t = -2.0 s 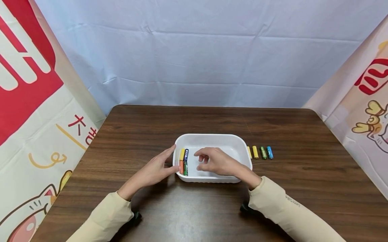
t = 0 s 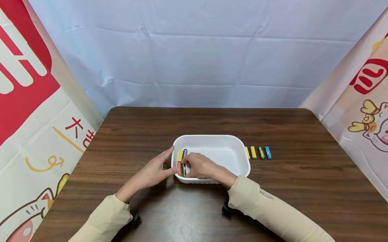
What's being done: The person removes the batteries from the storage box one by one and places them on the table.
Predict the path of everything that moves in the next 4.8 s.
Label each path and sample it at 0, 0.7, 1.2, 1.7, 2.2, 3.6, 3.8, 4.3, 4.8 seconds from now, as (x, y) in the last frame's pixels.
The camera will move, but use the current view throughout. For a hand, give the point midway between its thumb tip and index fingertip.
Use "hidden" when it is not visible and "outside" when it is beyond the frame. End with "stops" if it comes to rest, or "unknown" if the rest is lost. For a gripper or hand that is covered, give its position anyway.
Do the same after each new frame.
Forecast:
green and black battery: (184, 170) (207, 153) (255, 132) (279, 140) (277, 150) stops
right hand: (188, 172) (212, 155) (258, 135) (282, 140) (280, 149) (279, 150) (279, 147) (261, 139) (227, 146)

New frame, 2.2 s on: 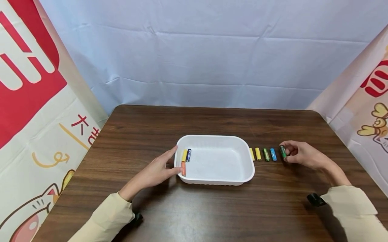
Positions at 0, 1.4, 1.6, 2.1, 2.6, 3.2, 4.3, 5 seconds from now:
right hand: (286, 152) (284, 153) (285, 149) (267, 141) (232, 147) (201, 148) (192, 156) (194, 161)

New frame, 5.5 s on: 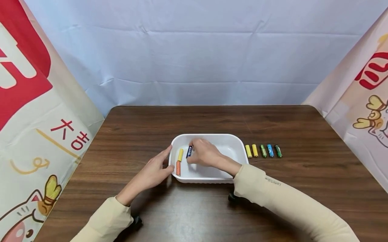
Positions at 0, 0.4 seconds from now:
dark blue battery: (190, 152) (215, 133)
right hand: (195, 154) (220, 136)

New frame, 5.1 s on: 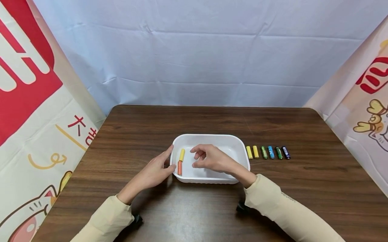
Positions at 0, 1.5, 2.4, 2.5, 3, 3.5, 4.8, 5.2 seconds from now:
orange battery: (179, 168) (179, 168) (178, 168) (178, 167) (194, 155) (248, 134) (294, 147) (292, 150)
right hand: (196, 159) (186, 170) (185, 172) (185, 171) (200, 158) (252, 137) (298, 147) (296, 151)

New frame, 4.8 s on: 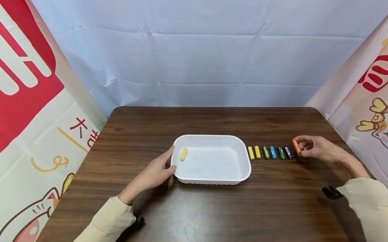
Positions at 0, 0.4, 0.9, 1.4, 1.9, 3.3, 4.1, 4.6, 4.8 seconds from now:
right hand: (301, 147) (299, 151) (299, 153) (299, 153) (302, 149) (226, 141) (197, 152) (194, 157) (192, 158)

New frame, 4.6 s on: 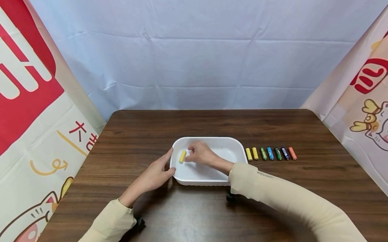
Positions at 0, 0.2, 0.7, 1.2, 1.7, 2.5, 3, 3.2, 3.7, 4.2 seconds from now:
yellow battery: (182, 157) (182, 157) (180, 158) (179, 160) (180, 158) (217, 133) (270, 121) (288, 122) (302, 139) (301, 151)
right hand: (192, 158) (191, 159) (188, 162) (186, 164) (186, 162) (222, 137) (273, 124) (290, 125) (305, 141) (305, 151)

